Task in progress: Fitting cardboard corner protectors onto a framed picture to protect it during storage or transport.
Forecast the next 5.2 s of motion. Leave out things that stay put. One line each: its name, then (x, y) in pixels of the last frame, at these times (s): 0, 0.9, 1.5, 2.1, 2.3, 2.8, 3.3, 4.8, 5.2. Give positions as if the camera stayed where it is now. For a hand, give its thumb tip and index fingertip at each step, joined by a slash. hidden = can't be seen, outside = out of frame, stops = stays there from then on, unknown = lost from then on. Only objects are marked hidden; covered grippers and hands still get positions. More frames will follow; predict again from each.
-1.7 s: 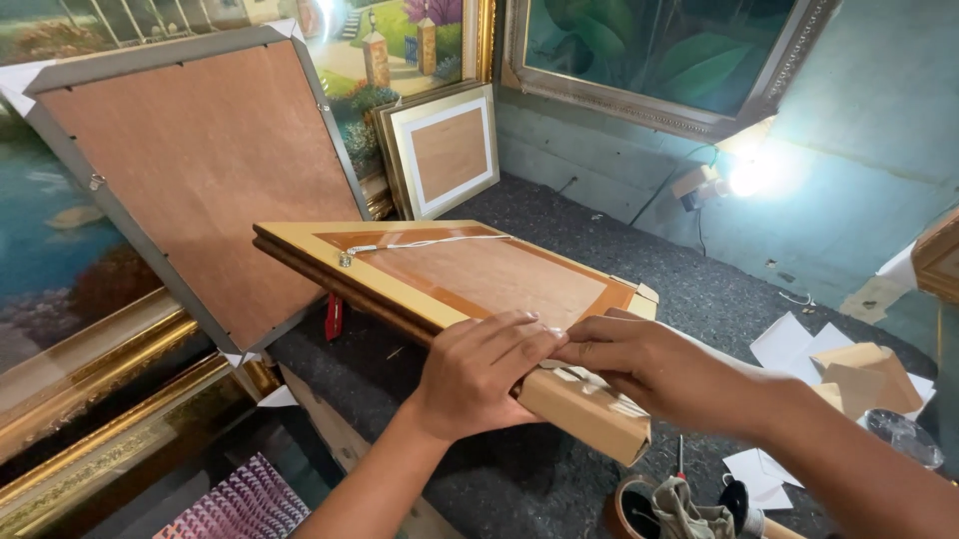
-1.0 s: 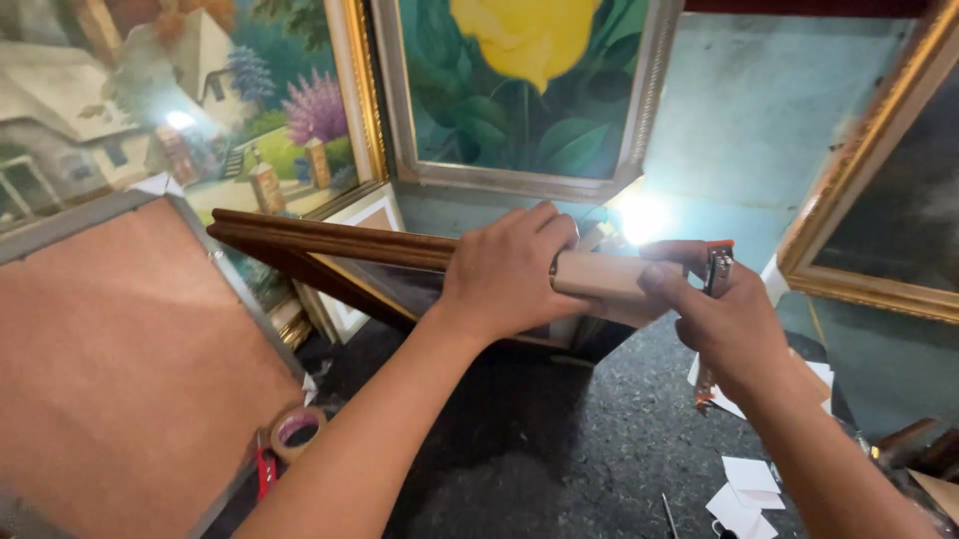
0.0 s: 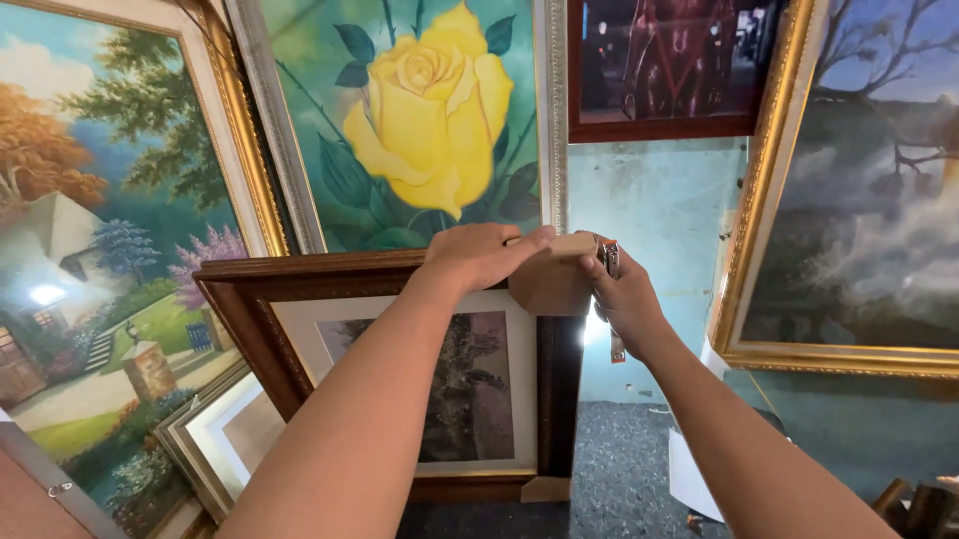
brown wooden framed picture: (412, 382) (454, 347) (437, 361) (497, 368) (527, 358) (619, 339) (585, 322) (469, 360) (494, 376)
metal stapler with orange tips: (613, 296) (597, 236) (607, 253) (763, 296) (792, 227) (816, 207) (839, 254) (684, 418) outside
cardboard corner protector: (554, 273) (542, 244) (555, 248) (695, 283) (742, 304) (866, 363) (806, 378) (593, 430) (615, 451)
left hand: (554, 228)/(523, 249) (541, 198)/(517, 215) (529, 204)/(502, 185) (343, 264)/(362, 277) (402, 237)/(408, 260) (542, 239)/(513, 269) (567, 207)/(506, 242) (522, 276)/(482, 290) (526, 275)/(485, 301)
right hand: (574, 250)/(576, 257) (562, 186)/(557, 209) (573, 203)/(579, 216) (727, 237)/(733, 257) (758, 229)/(754, 227) (766, 194)/(763, 236) (792, 223)/(777, 234) (654, 375)/(647, 379) (847, 498)/(829, 493)

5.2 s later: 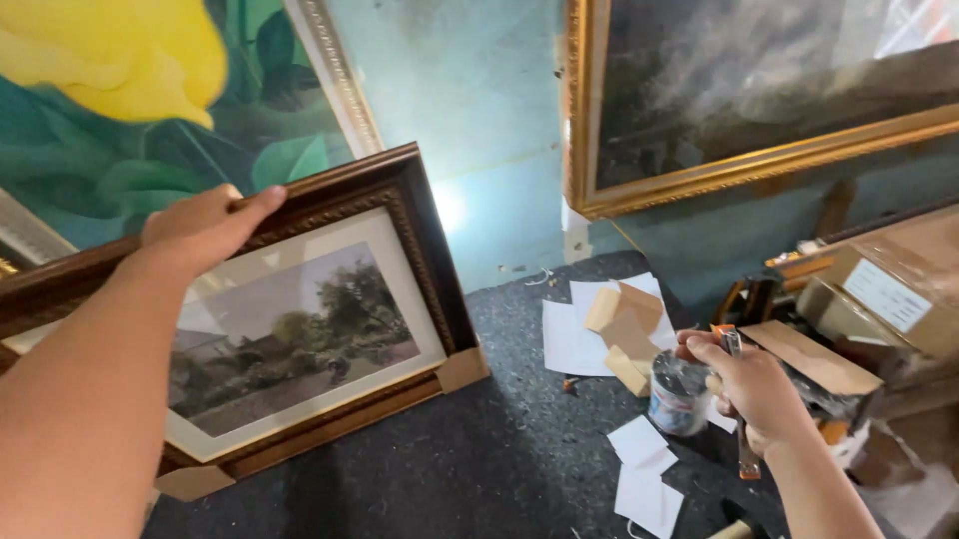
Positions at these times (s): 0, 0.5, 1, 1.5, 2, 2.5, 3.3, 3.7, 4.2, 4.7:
brown wooden framed picture: (285, 337) (299, 350) (292, 353) (238, 394) (177, 443) (168, 500) outside outside outside outside
metal stapler with orange tips: (739, 401) (604, 391) (602, 433) outside outside outside (561, 401) (527, 437) (546, 483) (642, 530)
cardboard corner protector: (462, 370) (483, 377) (480, 377) (448, 417) (422, 461) (454, 473) outside outside outside outside
cardboard corner protector: (634, 364) (635, 356) (576, 362) (590, 453) outside outside (417, 386) (402, 384) (411, 451) outside
left hand: (282, 188)/(238, 241) (285, 213)/(231, 261) (278, 228)/(224, 276) (277, 280)/(217, 280) (268, 356)/(213, 328) (297, 404)/(213, 421) (212, 442)/(128, 448) outside/(268, 392) outside/(365, 502) outside
right hand: (691, 344)/(676, 342) (604, 402)/(611, 378) (577, 392)/(580, 388) (608, 512)/(661, 510) outside outside (492, 441)/(508, 358) (474, 456)/(477, 357) (494, 510)/(492, 417) outside/(571, 489)

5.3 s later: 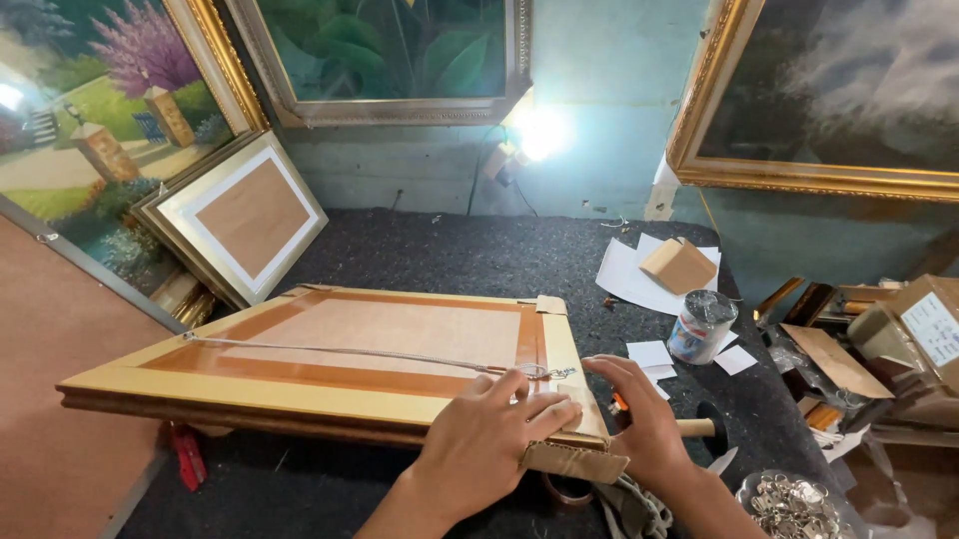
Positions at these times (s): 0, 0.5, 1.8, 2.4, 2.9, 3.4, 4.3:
brown wooden framed picture: (382, 347) (381, 361) stops
metal stapler with orange tips: (619, 404) (612, 434) (605, 423) (607, 432) (642, 469) hidden hidden
cardboard corner protector: (551, 305) (552, 315) (545, 318) stops
cardboard corner protector: (574, 449) (575, 469) stops
left hand: (534, 437)/(575, 410) (526, 458)/(569, 425) (524, 473)/(563, 431) (520, 479)/(562, 438) (524, 470)/(562, 440) (527, 466)/(565, 434) (524, 471)/(563, 430)
right hand: (574, 427)/(584, 368) (580, 443)/(568, 408) (556, 453)/(560, 406) (600, 457)/(563, 398) (631, 387)/(625, 405) (618, 453)/(582, 368) (578, 417)/(563, 394)

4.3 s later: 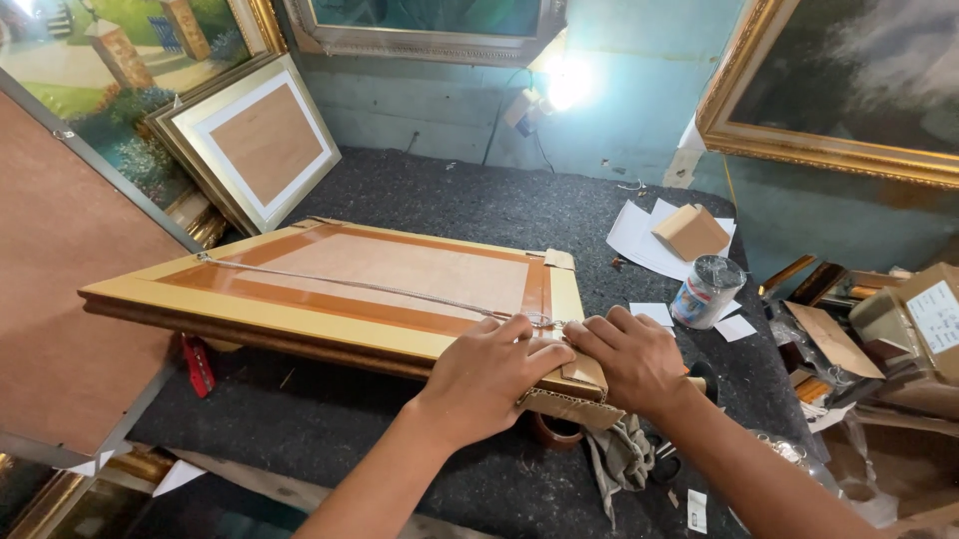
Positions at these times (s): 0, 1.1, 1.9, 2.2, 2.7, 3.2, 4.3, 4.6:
left hand: (525, 396)/(567, 359) (527, 388)/(566, 355) (523, 369)/(566, 355) (522, 374)/(557, 372) (519, 367)/(553, 369) (526, 365)/(559, 361) (527, 360)/(551, 368) (520, 357)/(547, 360)
right hand: (580, 355)/(568, 332) (573, 407)/(581, 349) (562, 404)/(573, 355) (596, 395)/(578, 347) (611, 340)/(609, 354) (576, 417)/(575, 381) (575, 414)/(560, 333) (573, 394)/(560, 346)

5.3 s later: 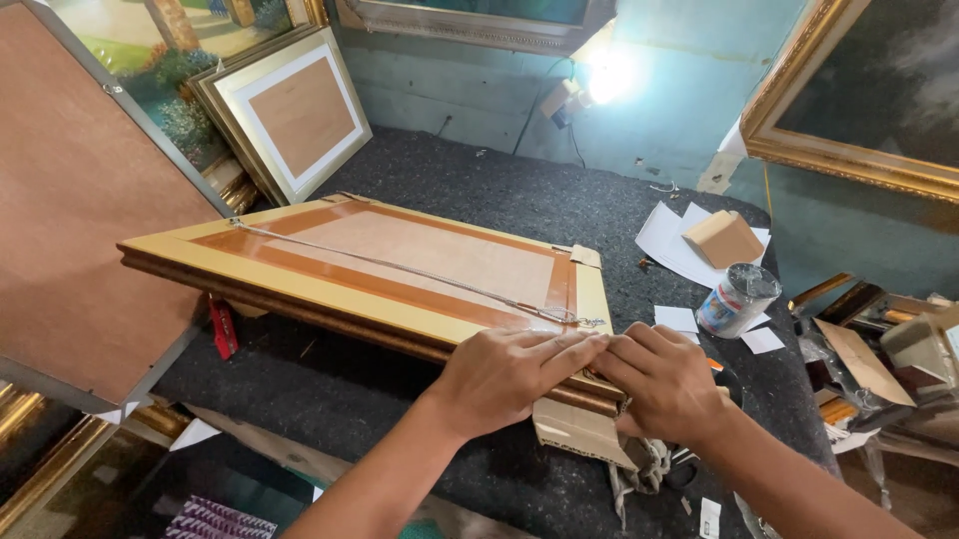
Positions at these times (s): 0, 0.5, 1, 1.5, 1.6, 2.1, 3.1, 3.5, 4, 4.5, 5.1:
brown wooden framed picture: (420, 266) (418, 266) (425, 265) (427, 268) (428, 266) (405, 233) (496, 85) (496, 86) (491, 98) (482, 114) (456, 148)
metal stapler with orange tips: hidden hidden (612, 339) (640, 339) (646, 338) (678, 338) (716, 113) (729, 33) (725, 35) (713, 60) (696, 174)
cardboard corner protector: (586, 256) (585, 254) (592, 253) (592, 257) (593, 254) (595, 250) (605, 194) (603, 206) (601, 220) (599, 232) (612, 255)
cardboard corner protector: (584, 425) (588, 420) (589, 412) (588, 420) (587, 422) (590, 334) (681, 15) (671, 30) (658, 57) (660, 85) (667, 150)
left hand: (545, 353)/(603, 340) (550, 361)/(598, 362) (557, 362)/(591, 356) (531, 365)/(579, 356) (528, 365)/(577, 358) (551, 315)/(577, 296) outside outside/(642, 3) (674, 18)/(645, 20) outside/(671, 16) (695, 135)/(646, 127)
right hand: (607, 404)/(594, 359) (669, 331)/(658, 344) (635, 406)/(601, 325) (584, 394)/(590, 341) (586, 386)/(589, 342) (627, 349)/(637, 296) (724, 20)/(700, 59) (703, 8)/(695, 46) (696, 0)/(693, 12) (685, 37)/(683, 75) (664, 168)/(663, 143)

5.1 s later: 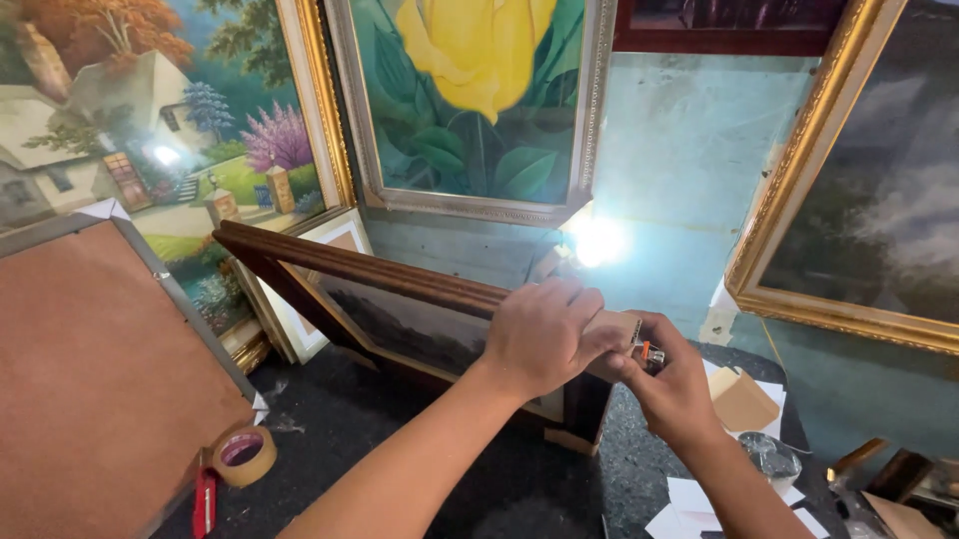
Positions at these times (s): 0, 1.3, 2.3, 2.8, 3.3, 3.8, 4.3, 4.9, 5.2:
brown wooden framed picture: (420, 337) (363, 442) (366, 439) (365, 450) (359, 447) (350, 448) (355, 452) (355, 452) (357, 445)
metal stapler with orange tips: (647, 356) outside outside outside outside (608, 479) (585, 491) (533, 514) (526, 518)
cardboard corner protector: (569, 440) (551, 464) (552, 453) (554, 460) (551, 461) (546, 469) (551, 465) stops
cardboard corner protector: (611, 338) outside outside outside outside outside outside stops
left hand: (621, 335)/(587, 320) outside/(502, 535) outside outside outside/(502, 520) outside/(505, 505) outside/(503, 528) outside/(497, 533) outside/(493, 532)
right hand: (613, 353)/(616, 324) outside outside/(521, 533) outside/(521, 532) (618, 492)/(596, 479) (597, 475)/(582, 463) (590, 515)/(575, 488) outside/(520, 483) outside/(511, 493)

